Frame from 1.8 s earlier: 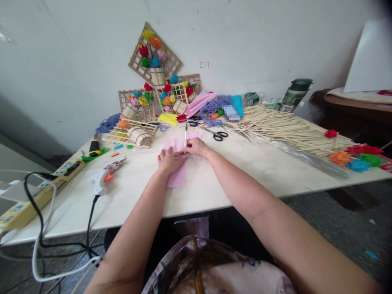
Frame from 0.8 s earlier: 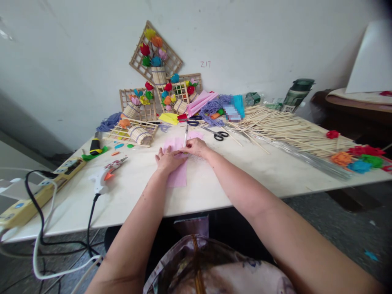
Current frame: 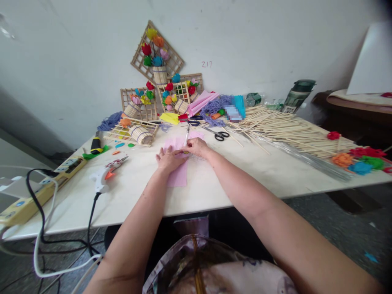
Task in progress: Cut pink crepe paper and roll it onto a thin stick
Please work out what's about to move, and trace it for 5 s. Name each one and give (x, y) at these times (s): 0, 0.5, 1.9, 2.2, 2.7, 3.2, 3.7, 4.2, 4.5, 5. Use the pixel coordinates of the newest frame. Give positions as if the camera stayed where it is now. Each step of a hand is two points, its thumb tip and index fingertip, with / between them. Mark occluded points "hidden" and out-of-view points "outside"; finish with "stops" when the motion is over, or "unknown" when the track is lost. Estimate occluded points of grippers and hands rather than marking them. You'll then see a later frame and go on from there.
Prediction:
white pen: (187, 136) (187, 135) (193, 133) (194, 142) (190, 149) (192, 147) (196, 141) (195, 142) stops
small yellow template piece: hidden hidden (186, 151) (186, 150) (186, 152) (186, 153) (185, 153) (178, 151) (182, 153) (179, 147)
right hand: (180, 148)/(187, 150) (180, 148)/(186, 150) (185, 142)/(187, 144) (189, 144)/(186, 142) (187, 148)/(184, 145) (188, 148)/(185, 146) (189, 143)/(187, 140) (189, 144)/(186, 141) (183, 148)/(181, 144) (183, 145)/(182, 141)

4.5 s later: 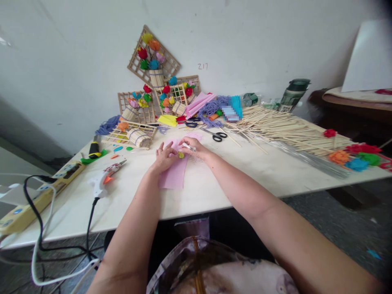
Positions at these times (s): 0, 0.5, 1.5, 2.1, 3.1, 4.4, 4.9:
white pen: (189, 147) (190, 145) (186, 150) (186, 149) (190, 145) (190, 134) (183, 134)
left hand: (176, 156)/(178, 156) (173, 150)/(172, 152) (174, 154)/(176, 154) (172, 152)/(174, 149) (182, 157)/(183, 153) (185, 157)/(182, 153) (188, 158)/(181, 152)
right hand: (181, 150)/(180, 146) (181, 147)/(180, 143) (182, 150)/(179, 147) (182, 150)/(180, 147) (184, 146)/(182, 143) (180, 137)/(182, 141) (175, 142)/(175, 142)

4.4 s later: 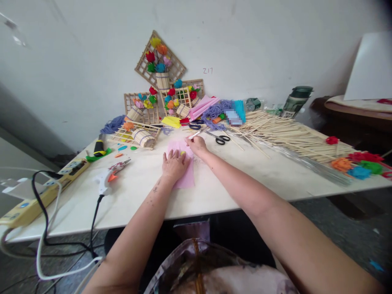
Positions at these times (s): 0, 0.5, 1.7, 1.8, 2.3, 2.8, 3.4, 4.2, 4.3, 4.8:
white pen: (194, 136) (187, 136) (191, 137) (191, 137) (191, 137) (186, 137) stops
right hand: (185, 139)/(185, 143) (179, 144)/(179, 144) (181, 144)/(185, 148) (181, 145)/(185, 148) (181, 144)/(184, 147) (179, 148)/(183, 149) stops

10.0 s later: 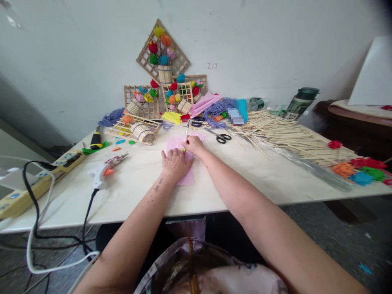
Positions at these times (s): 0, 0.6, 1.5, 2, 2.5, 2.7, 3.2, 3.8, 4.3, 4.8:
left hand: (192, 158)/(185, 151) (192, 158)/(184, 151) (192, 158)/(184, 151) (192, 158)/(184, 151) (187, 155)/(185, 152) (187, 156)/(184, 152) (186, 156)/(181, 153) stops

